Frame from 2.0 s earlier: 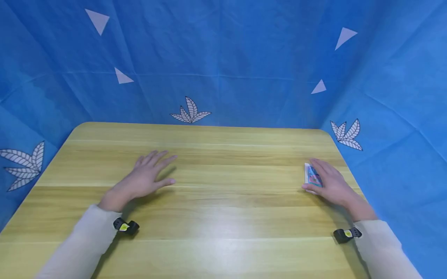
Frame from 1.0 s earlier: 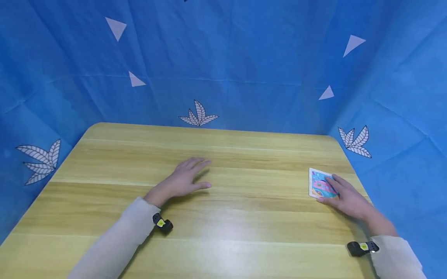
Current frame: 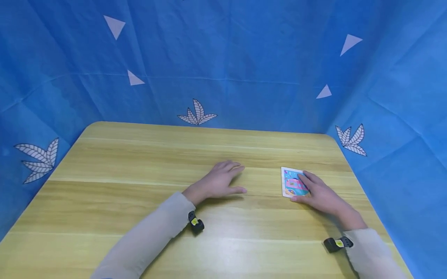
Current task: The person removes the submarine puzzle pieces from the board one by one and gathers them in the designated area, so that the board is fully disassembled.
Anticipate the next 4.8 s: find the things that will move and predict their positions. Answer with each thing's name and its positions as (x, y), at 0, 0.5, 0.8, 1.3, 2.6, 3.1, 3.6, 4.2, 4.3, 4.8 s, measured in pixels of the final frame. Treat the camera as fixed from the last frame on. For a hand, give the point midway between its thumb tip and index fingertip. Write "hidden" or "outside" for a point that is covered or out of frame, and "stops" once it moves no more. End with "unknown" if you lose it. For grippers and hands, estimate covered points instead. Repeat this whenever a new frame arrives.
submarine puzzle board: (295, 183) (285, 185) (281, 185) (271, 186) (239, 182) (227, 181) stops
left hand: (247, 178) (265, 183) (268, 184) (263, 186) unknown
right hand: (296, 185) (287, 186) (282, 186) (274, 187) (246, 184) (235, 182) stops

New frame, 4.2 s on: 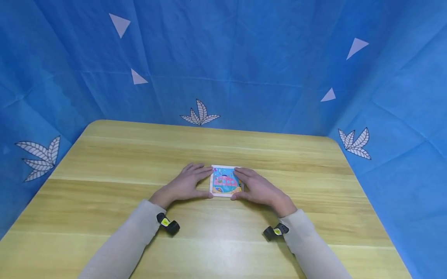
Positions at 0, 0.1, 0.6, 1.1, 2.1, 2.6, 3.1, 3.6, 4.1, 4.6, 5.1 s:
left hand: (216, 181) (216, 180) (216, 181) (216, 181) (229, 185) (229, 184) (229, 185) (229, 185) (230, 186) (230, 187) (233, 189)

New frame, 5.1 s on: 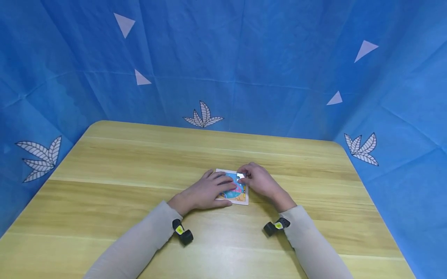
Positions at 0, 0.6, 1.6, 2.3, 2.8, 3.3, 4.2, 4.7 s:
blue corner puzzle piece: (241, 176) (241, 176) (260, 170) (274, 174) (285, 183) stops
right hand: (239, 175) (241, 174) (260, 165) (273, 169) (284, 178) stops

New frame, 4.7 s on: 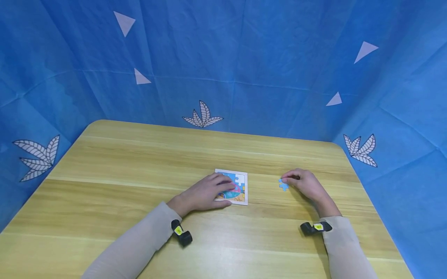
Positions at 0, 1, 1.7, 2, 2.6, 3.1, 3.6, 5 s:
left hand: (235, 194) (235, 194) (231, 185) (229, 183) stops
right hand: (282, 178) (282, 176) (264, 174) (254, 172) (239, 175) stops

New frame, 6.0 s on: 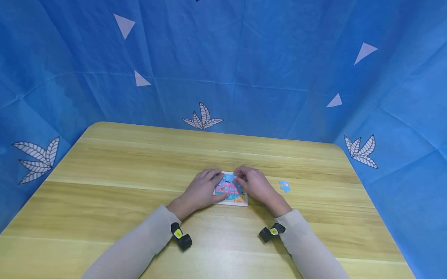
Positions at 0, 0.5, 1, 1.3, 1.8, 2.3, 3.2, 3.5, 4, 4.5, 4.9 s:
blue edge puzzle piece: (229, 178) (230, 178) (230, 178) (230, 178) (231, 177) (236, 174) (265, 173) (268, 177) (271, 180) (272, 183) (272, 183)
right hand: (235, 177) (236, 180) (237, 180) (236, 177) (236, 174) (240, 171) (270, 170) (272, 173) (275, 176) (276, 179) (275, 179)

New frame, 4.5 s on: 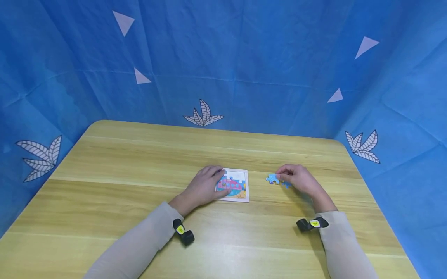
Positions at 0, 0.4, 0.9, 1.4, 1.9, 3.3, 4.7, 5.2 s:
right hand: (277, 175) (276, 176) (277, 174) (284, 178) (279, 175) (233, 173) (227, 177) (228, 172)

